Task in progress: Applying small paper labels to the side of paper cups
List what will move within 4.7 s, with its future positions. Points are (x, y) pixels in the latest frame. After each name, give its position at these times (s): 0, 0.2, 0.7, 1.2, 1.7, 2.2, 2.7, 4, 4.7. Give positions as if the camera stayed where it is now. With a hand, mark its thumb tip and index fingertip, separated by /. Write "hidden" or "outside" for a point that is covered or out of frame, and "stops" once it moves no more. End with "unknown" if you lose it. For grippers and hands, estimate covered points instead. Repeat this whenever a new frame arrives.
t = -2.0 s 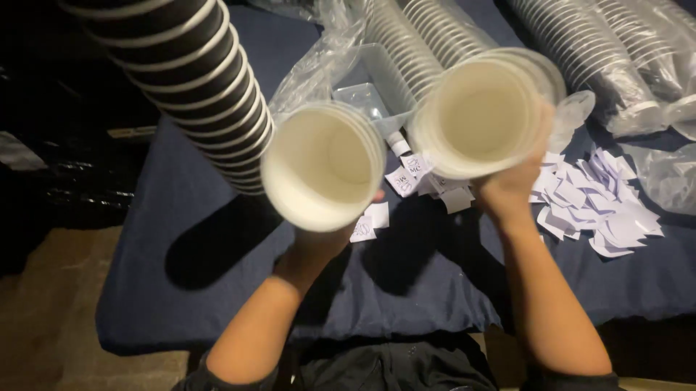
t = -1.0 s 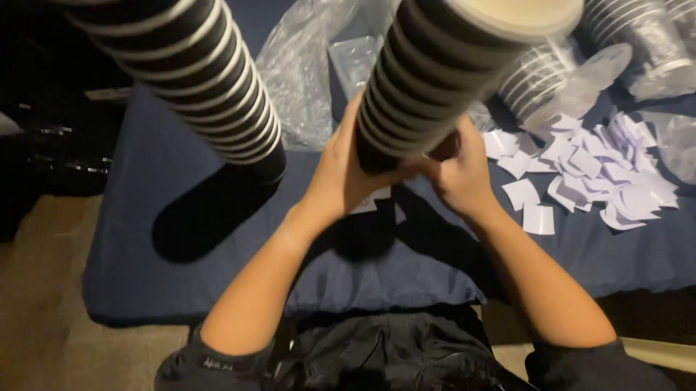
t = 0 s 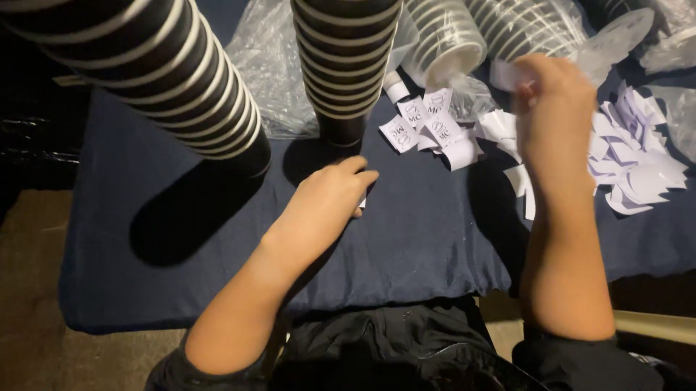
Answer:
white logo label: (362, 202) (374, 170) (369, 126) (360, 122) (359, 121) (354, 120) (356, 120) (395, 152) (375, 152)
left hand: (352, 212)/(368, 182) (369, 180)/(366, 173) (381, 142)/(381, 134) (376, 155)/(391, 149) (376, 157)/(390, 150) (372, 152)/(387, 146) (370, 153)/(389, 147) (369, 146)/(374, 149) (364, 149)/(353, 144)
right hand: (523, 105)/(500, 80) (540, 100)/(530, 76) (389, 151)/(386, 140) (395, 150)/(394, 142) (393, 150)/(394, 141) (394, 150)/(393, 142) (394, 152)/(394, 144) (477, 128)/(471, 122) (381, 148)/(380, 151)

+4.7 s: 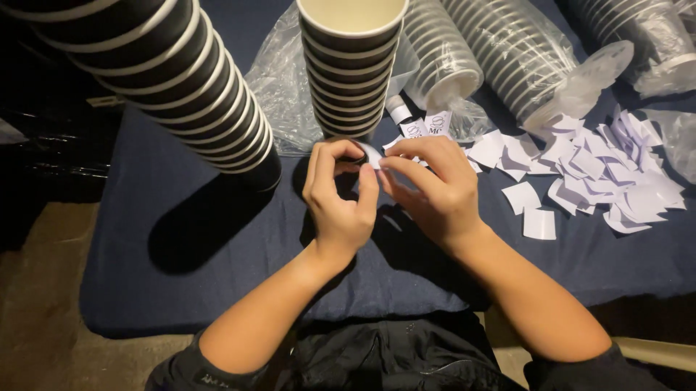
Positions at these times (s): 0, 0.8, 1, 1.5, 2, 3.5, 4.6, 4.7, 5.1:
short stack of black paper cups: (349, 67) (347, 86) (346, 83) (363, 90) (351, 74) (360, 89) (383, 91) (445, 88) (597, 68)
black paper cup with label: hidden (365, 159) (362, 149) (370, 148) (374, 150) (382, 171) (370, 170) (379, 176) (397, 142)
white logo label: (370, 154) (396, 157) (398, 158) (389, 154) (388, 154) (393, 168) (411, 158) hidden hidden
left hand: (367, 160)/(358, 155) (374, 128)/(356, 104) (363, 129)/(356, 99) (348, 120)/(332, 81) (361, 127)/(324, 91) (345, 139)/(373, 113) (417, 179)/(355, 93) (414, 188)/(363, 91) (425, 183)/(375, 105)
right hand: (384, 159)/(383, 162) (403, 147)/(406, 162) (405, 148)/(404, 162) (400, 146)/(397, 156) (400, 147)/(401, 153) (383, 160)/(451, 99) (409, 164)/(427, 98) (401, 179)/(437, 111) (570, 98)/(568, 47)

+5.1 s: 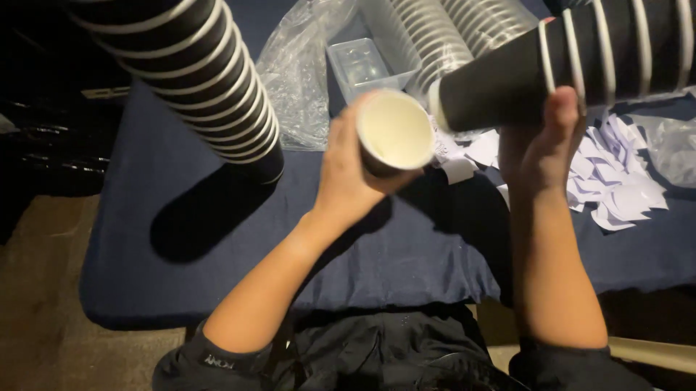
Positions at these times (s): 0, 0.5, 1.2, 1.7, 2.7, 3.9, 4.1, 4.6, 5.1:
short stack of black paper cups: (576, 67) (477, 105) (410, 88) (406, 70) (356, 65) stops
white logo label: hidden hidden hidden hidden (413, 133) (380, 129) (383, 124) stops
right hand: (553, 95)/(552, 50) (440, 143)/(481, 80) (429, 133)/(441, 70) (389, 147)/(433, 123) (414, 156)/(419, 143) (395, 154)/(393, 152) (397, 153)/(396, 148) stops

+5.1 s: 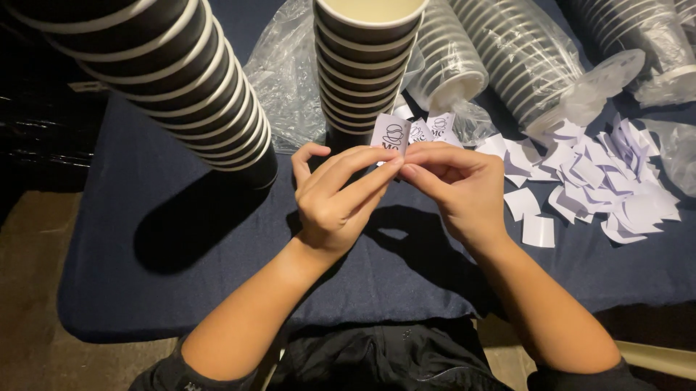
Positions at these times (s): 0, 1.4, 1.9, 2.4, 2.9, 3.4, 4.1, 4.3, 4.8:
white logo label: (390, 134) (390, 130) (390, 131) (388, 131) (383, 131) (381, 141) (397, 127) (399, 128) outside
clear plastic container: (415, 63) (415, 63) (415, 63) (415, 63) (415, 63) (414, 55) (446, 52) (481, 75) outside
left hand: (389, 171)/(401, 166) (391, 166)/(404, 159) (385, 166)/(402, 160) (375, 167)/(402, 159) (385, 162)/(398, 159) (370, 159)/(378, 164) (381, 140)/(385, 142) (386, 144)/(391, 143) (638, 193)/(672, 189)
right hand: (403, 167)/(406, 157) (403, 158)/(405, 151) (401, 159)/(404, 154) (399, 159)/(402, 154) (396, 163)/(398, 154) (402, 90)/(396, 76) (481, 59)/(472, 54) (542, 96)/(540, 95) outside

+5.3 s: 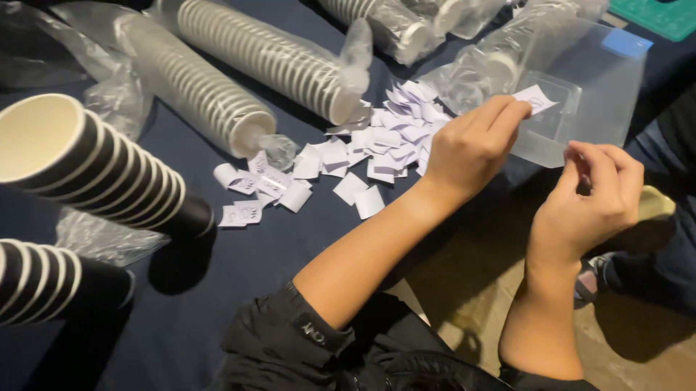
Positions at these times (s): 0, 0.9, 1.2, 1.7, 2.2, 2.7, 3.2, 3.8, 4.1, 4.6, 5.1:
white logo label: (534, 100) (422, 82) (261, 120) (139, 204) (139, 219) (139, 228) stops
clear plastic container: (571, 96) (553, 92) hidden hidden hidden hidden hidden hidden hidden hidden hidden
left hand: (507, 109)/(521, 109) (410, 100)/(414, 87) (254, 139)/(249, 126) (143, 229)/(127, 229) (148, 249)/(138, 248) (139, 261)/(133, 259) (145, 261)/(140, 256) stops
right hand: (578, 152)/(571, 143) (451, 129)/(447, 121) (272, 145)/(272, 137) (164, 209)/(165, 195) (184, 227)/(185, 217) (190, 232)/(191, 225) stops

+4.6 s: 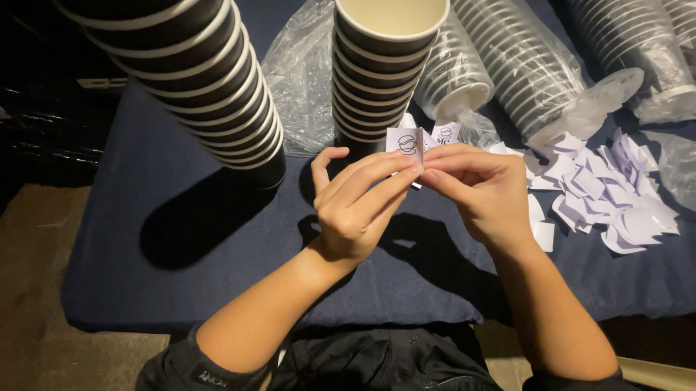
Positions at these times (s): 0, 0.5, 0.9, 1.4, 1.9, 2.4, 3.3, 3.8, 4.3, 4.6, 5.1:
tall stack of black paper cups: (201, 81) (201, 81) (201, 81) (201, 81) (201, 81) (182, 62) (243, 45) stops
white logo label: (405, 143) (404, 141) (406, 144) (415, 152) (8, 134) (91, 9) (255, 106) (444, 136) (488, 74) (435, 135) (399, 154)
white backing paper square: hidden hidden hidden (424, 170) (503, 152) hidden hidden hidden hidden hidden hidden
left hand: (411, 178)/(419, 172) (410, 177)/(418, 171) (415, 176)/(421, 171) (411, 167)/(410, 167) (44, 174)/(2, 151) (53, 12)/outside (244, 177)/(234, 171) (436, 178)/(424, 187) (397, 153)/(352, 103) (385, 137)/(374, 110) (360, 126)/(368, 118)
right hand: (423, 173)/(423, 165) (422, 171)/(423, 164) (426, 169)/(429, 164) (430, 168)/(434, 166) (485, 164)/(475, 145) (175, 95)/outside (300, 132)/(286, 122) (446, 150)/(437, 134) (488, 88)/(505, 79) (441, 128)/(453, 120) (400, 148)/(440, 135)

